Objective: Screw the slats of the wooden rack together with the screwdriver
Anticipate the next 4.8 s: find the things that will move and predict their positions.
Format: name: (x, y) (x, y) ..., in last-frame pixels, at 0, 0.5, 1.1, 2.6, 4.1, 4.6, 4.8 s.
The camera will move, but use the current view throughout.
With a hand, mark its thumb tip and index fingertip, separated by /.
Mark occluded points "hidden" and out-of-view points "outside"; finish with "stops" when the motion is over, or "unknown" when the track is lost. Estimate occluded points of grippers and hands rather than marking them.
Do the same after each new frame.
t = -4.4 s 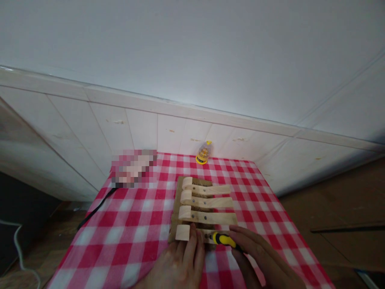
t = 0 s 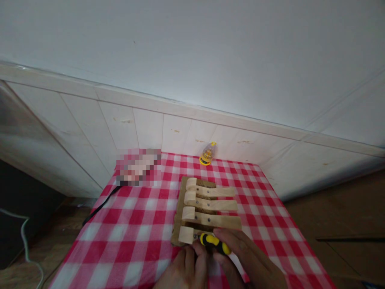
right hand: (222, 252)/(212, 233) (218, 245)/(212, 231) (220, 245)/(212, 227) (216, 244)/(214, 233) (221, 250)/(209, 235) (218, 243)/(213, 229) (219, 244)/(214, 231)

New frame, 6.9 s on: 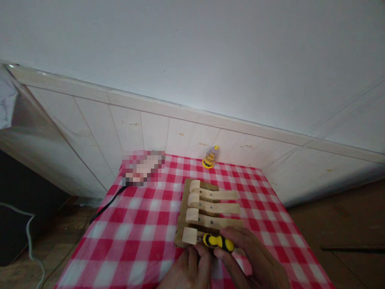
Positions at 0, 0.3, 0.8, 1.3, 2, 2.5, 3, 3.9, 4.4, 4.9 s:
right hand: (222, 247)/(219, 233) (221, 252)/(213, 240) (222, 251)/(215, 235) (218, 248)/(219, 236) (222, 251)/(214, 234) (222, 249)/(219, 235) (225, 254)/(213, 237) (224, 252)/(214, 242) (223, 254)/(213, 238) (225, 249)/(218, 235)

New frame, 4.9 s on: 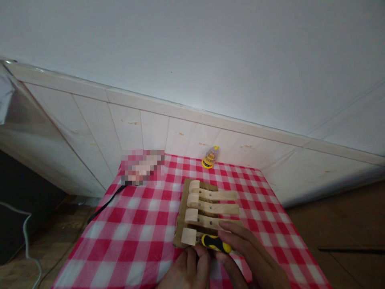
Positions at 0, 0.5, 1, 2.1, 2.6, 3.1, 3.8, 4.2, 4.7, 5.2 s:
yellow and black screwdriver: (215, 243) (213, 244) (215, 244) (216, 242) (213, 243) (215, 242) (215, 242) (221, 240) (236, 248) (233, 252)
right hand: (224, 250)/(217, 236) (225, 256)/(214, 239) (225, 250)/(219, 236) (222, 250)/(221, 235) (225, 254)/(212, 237) (223, 248)/(217, 234) (223, 252)/(217, 234) (230, 248)/(227, 231) (246, 258)/(242, 238) (244, 264)/(234, 245)

